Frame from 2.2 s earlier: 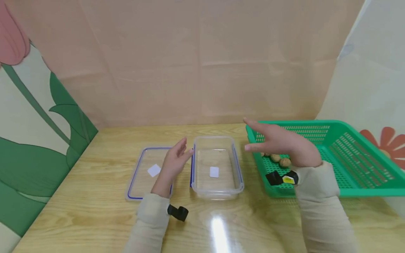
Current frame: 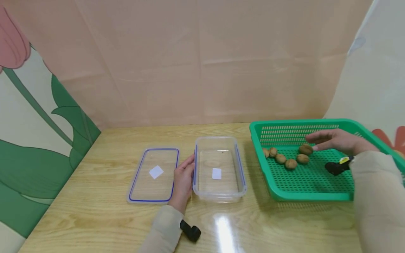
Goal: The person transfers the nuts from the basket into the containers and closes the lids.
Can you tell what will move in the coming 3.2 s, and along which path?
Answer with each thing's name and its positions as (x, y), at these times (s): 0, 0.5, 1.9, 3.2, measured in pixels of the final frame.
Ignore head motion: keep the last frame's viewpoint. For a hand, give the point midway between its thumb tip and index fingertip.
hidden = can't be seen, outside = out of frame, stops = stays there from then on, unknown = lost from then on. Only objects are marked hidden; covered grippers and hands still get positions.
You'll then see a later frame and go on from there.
brown walnut: (306, 150) (306, 150) (306, 151) (289, 129)
right hand: (319, 144) (315, 147) (310, 151) (295, 130)

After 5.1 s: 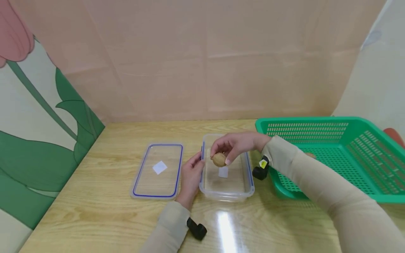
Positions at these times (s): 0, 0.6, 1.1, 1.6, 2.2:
brown walnut: (219, 160) (213, 175) (213, 181) (213, 180) (211, 183)
right hand: (226, 161) (222, 177) (221, 182) (220, 181) (223, 164)

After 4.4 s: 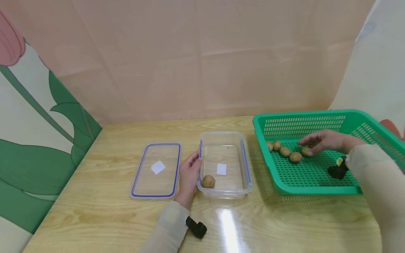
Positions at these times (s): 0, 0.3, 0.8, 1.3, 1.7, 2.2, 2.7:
brown walnut: (306, 152) (306, 153) (306, 153) (307, 150) (307, 145) (299, 140) (288, 133)
right hand: (312, 149) (310, 151) (309, 153) (312, 149) (311, 144) (304, 138) (293, 131)

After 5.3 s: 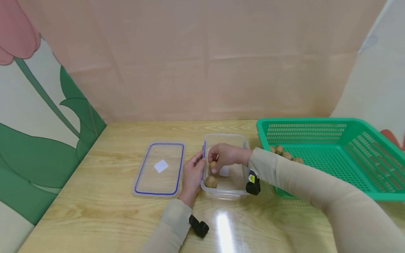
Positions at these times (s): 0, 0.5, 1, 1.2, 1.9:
right hand: (220, 168) (218, 171) (218, 167) (220, 159) (241, 138)

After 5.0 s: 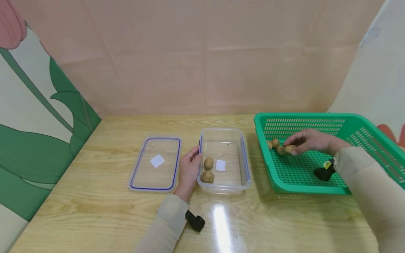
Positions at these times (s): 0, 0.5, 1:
brown walnut: (290, 149) (278, 136) (260, 135)
right hand: (296, 150) (285, 137) (266, 134)

